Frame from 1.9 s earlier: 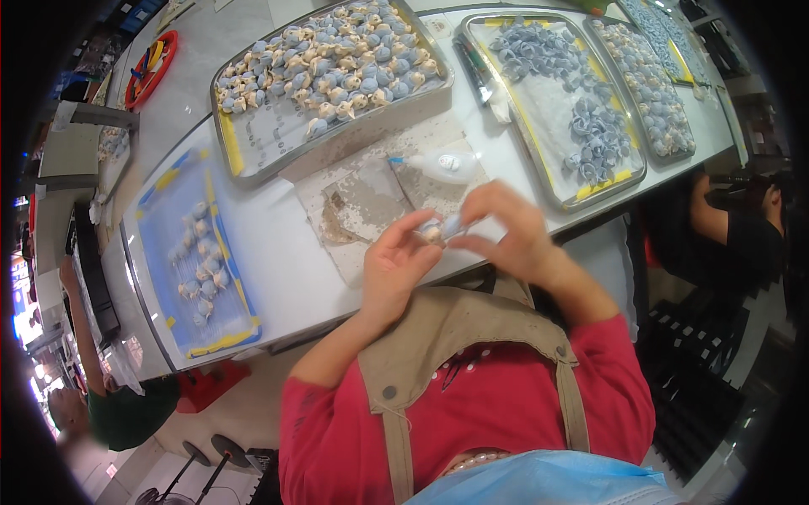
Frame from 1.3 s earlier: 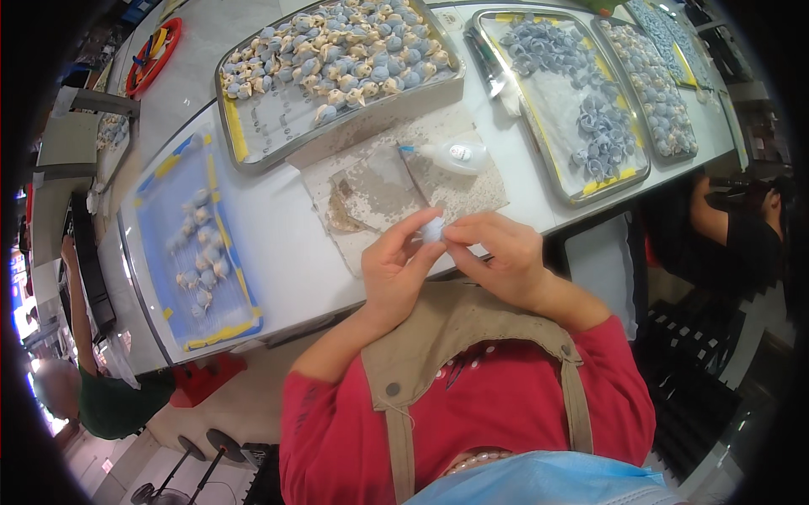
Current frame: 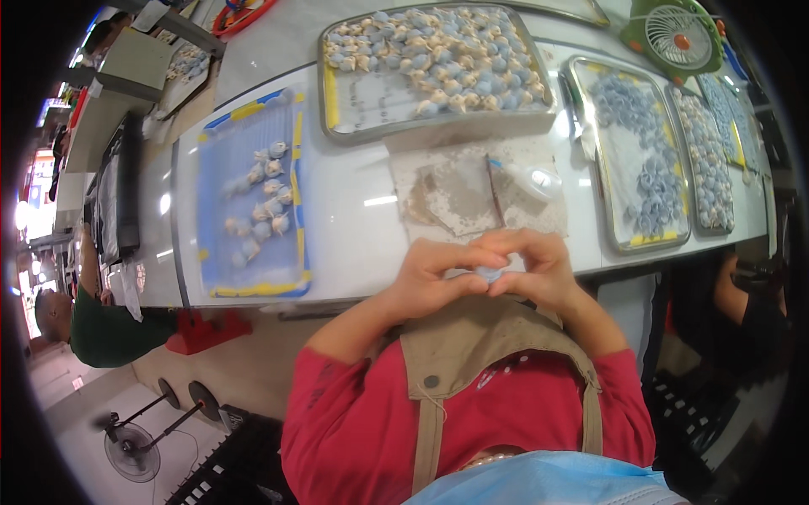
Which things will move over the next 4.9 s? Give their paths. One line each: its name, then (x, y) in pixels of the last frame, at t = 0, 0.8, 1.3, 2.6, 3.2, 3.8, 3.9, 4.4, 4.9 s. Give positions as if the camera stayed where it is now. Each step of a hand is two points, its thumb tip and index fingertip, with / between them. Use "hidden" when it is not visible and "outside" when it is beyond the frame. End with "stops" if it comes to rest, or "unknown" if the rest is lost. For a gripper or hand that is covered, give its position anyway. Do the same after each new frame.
white glue bottle with blue tip: (533, 182) (533, 182) (530, 183) (555, 258) (562, 254) (534, 195) (528, 188) (533, 181) (533, 181)
small blue and cream figurine head: hidden (386, 63) (437, 217) (479, 240) (484, 239) (478, 253) (480, 256) (501, 252) (501, 236)
left hand: (480, 283)/(490, 261) (373, 72)/(376, 59) (457, 219)/(457, 210) (485, 253)/(482, 224) (486, 247)/(482, 224) (474, 258)/(479, 229) (473, 267)/(480, 234) (497, 263)/(501, 234) (496, 239)/(501, 219)
right hand: (487, 288)/(485, 250) (564, 202)/(567, 194) (532, 203)/(547, 177) (536, 262)/(562, 251) (544, 258)/(568, 247) (542, 191)/(545, 188) (542, 187)/(546, 183) (642, 135)/(655, 129) (520, 249)/(536, 236)

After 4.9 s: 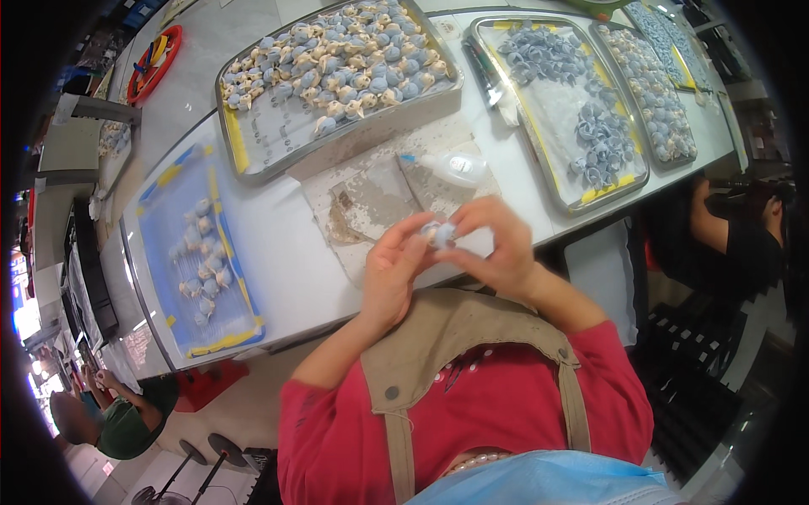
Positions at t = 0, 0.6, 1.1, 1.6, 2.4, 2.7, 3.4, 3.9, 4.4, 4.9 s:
white glue bottle with blue tip: (455, 167) (455, 167) (455, 167) (455, 167) (455, 167) (455, 167) (483, 192) (488, 251) (492, 252) (493, 243)
small blue and cream figurine head: (431, 235) (421, 241) (449, 255) (452, 270) hidden hidden hidden hidden hidden hidden
small blue plastic cap piece: (445, 235) (426, 242) (453, 259) (456, 274) hidden hidden hidden hidden hidden hidden
left hand: (425, 241)/(429, 217) (430, 256)/(425, 224) (450, 270)/(455, 240) (451, 285)/(460, 259) (203, 196)/(193, 188) (262, 98)/(252, 92) (413, 248)/(403, 218) (424, 261)/(408, 234) (425, 260)/(406, 235) (415, 258)/(398, 232)
right hand: (452, 245)/(464, 228) (447, 255)/(446, 245) (459, 273)/(445, 223) (458, 292)/(443, 246) (474, 177)/(471, 162) (476, 178)/(486, 156) (479, 203)/(490, 186) (472, 261)/(498, 232) (474, 258)/(499, 234) (478, 248)/(499, 223)

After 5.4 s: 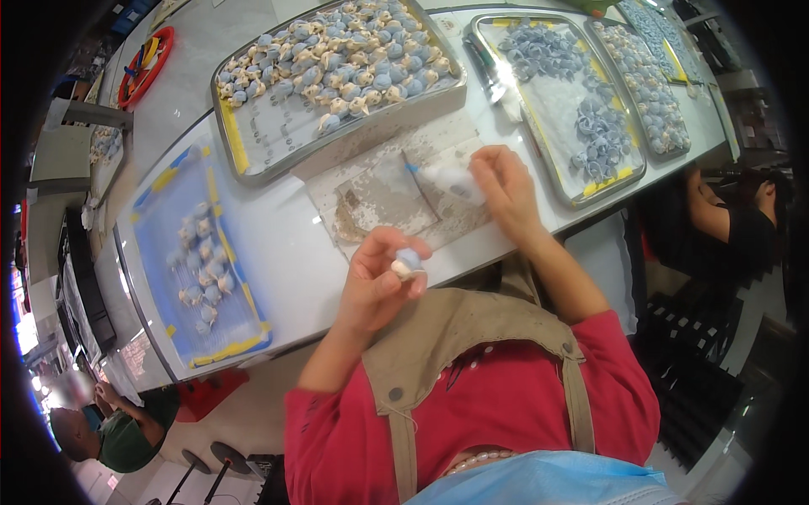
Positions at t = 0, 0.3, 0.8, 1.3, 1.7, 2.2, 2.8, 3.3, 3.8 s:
white glue bottle with blue tip: (455, 182) (440, 189) stops
small blue and cream figurine head: (406, 264) (427, 257) (439, 228) (429, 234) (430, 240) (453, 248) (445, 269) hidden hidden
small blue plastic cap piece: hidden hidden (505, 163) (434, 232) (433, 240) (455, 252) (449, 273) hidden hidden
left hand: (391, 282)/(398, 243) (422, 271)/(421, 238) (442, 244)/(434, 214) (437, 248)/(432, 214) (439, 251)/(434, 224) (453, 266)/(456, 230) (451, 283)/(457, 259) (236, 229)/(219, 212) (256, 91)/(241, 84)
right hand: (482, 161)/(484, 154) (568, 79)/(576, 78) (505, 169)/(511, 144) (453, 253)/(450, 227) (458, 249)/(449, 235) (461, 262)/(441, 218) (456, 286)/(435, 245) (459, 206)/(455, 182) (465, 197)/(474, 160)

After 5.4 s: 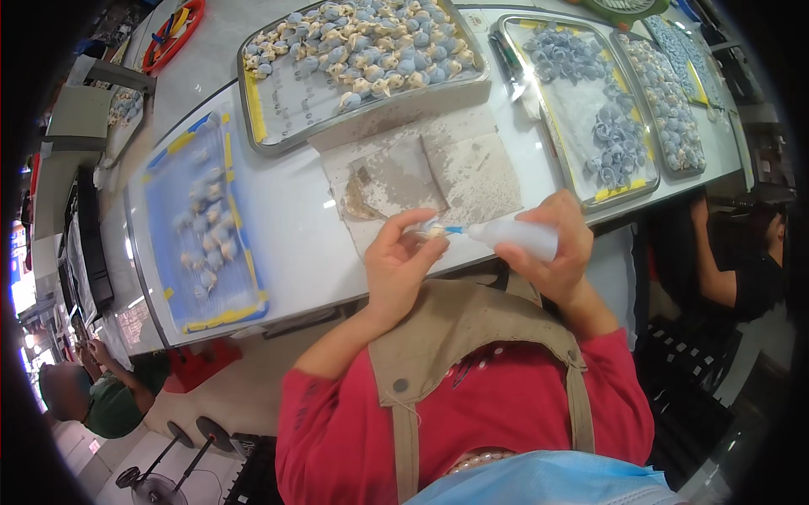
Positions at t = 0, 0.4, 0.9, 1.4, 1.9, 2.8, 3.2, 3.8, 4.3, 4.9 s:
white glue bottle with blue tip: (520, 236) (517, 234) (519, 228) (492, 174) (479, 155) stops
small blue and cream figurine head: (434, 231) (430, 230) (434, 226) (432, 236) (444, 233) (445, 201) (439, 207) (442, 217) (455, 236) (455, 253)
small blue plastic cap piece: hidden hidden hidden hidden hidden (462, 205) (445, 209) (446, 217) (458, 239) (458, 256)
left hand: (441, 244)/(430, 212) (440, 242)/(429, 213) (437, 237)/(428, 213) (431, 245)/(422, 213) (443, 247)/(439, 217) (449, 218)/(441, 186) (445, 221)/(438, 192) (449, 229)/(450, 199) (456, 254)/(463, 220) (457, 268)/(467, 245)
right hand: (498, 244)/(526, 222) (494, 240)/(523, 220) (496, 234)/(524, 216) (498, 168)/(502, 163) (580, 81)/(583, 74) (471, 222)/(473, 204) (466, 229)/(467, 215) (467, 225)/(464, 213) (461, 253)/(444, 210) (460, 268)/(447, 230)

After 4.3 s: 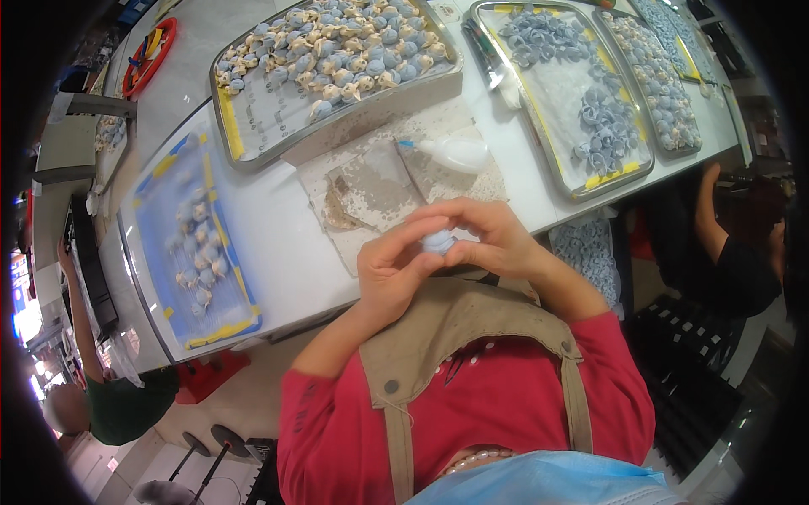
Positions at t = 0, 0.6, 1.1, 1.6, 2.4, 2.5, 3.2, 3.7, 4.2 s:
white glue bottle with blue tip: (455, 153) (455, 153) (455, 153) (455, 153) (510, 200) (514, 223) (492, 234) (500, 224) (499, 183)
small blue and cream figurine head: (435, 240) (435, 258) hidden hidden hidden hidden hidden hidden hidden
small blue plastic cap piece: (439, 242) (438, 261) hidden hidden hidden hidden hidden hidden hidden
left hand: (437, 259)/(442, 223) (439, 273)/(446, 249) (212, 242)/(201, 230) (286, 78)/(282, 61) (426, 233)/(414, 200) (425, 235)/(414, 202) (424, 238)/(415, 207) (422, 236)/(413, 208) (405, 229)/(404, 205)
right hand: (442, 257)/(422, 213) (442, 273)/(425, 235) (467, 170)/(468, 146) (472, 162)/(481, 132) (504, 207)/(519, 182) (501, 230)/(522, 201) (474, 240)/(500, 214) (482, 230)/(507, 209) (497, 178)/(505, 168)

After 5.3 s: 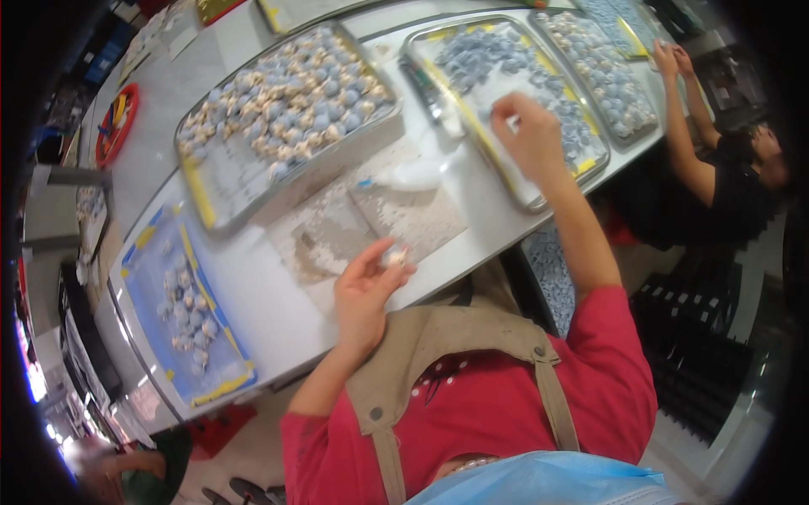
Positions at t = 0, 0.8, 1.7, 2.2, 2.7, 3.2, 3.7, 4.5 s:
small blue and cream figurine head: (394, 256) (391, 255) (405, 272) (400, 269) (399, 272) (397, 282) (407, 291) (401, 292)
small blue plastic cap piece: (512, 121) (397, 254) (410, 274) (404, 271) (403, 274) (401, 284) (409, 295) (406, 294)
left hand: (398, 269)/(390, 239) (400, 267)/(391, 235) (410, 285)/(405, 253) (413, 287)/(399, 245) (410, 285)/(404, 248) (403, 293)/(397, 261) (408, 310)/(407, 278) (399, 312)/(371, 251)
right hand: (499, 120)/(501, 116) (419, 261)/(412, 248) (423, 281)/(405, 248) (421, 278)/(417, 261) (426, 278)/(419, 268) (419, 287)/(414, 271) (416, 309)/(395, 267) (412, 316)/(395, 277)

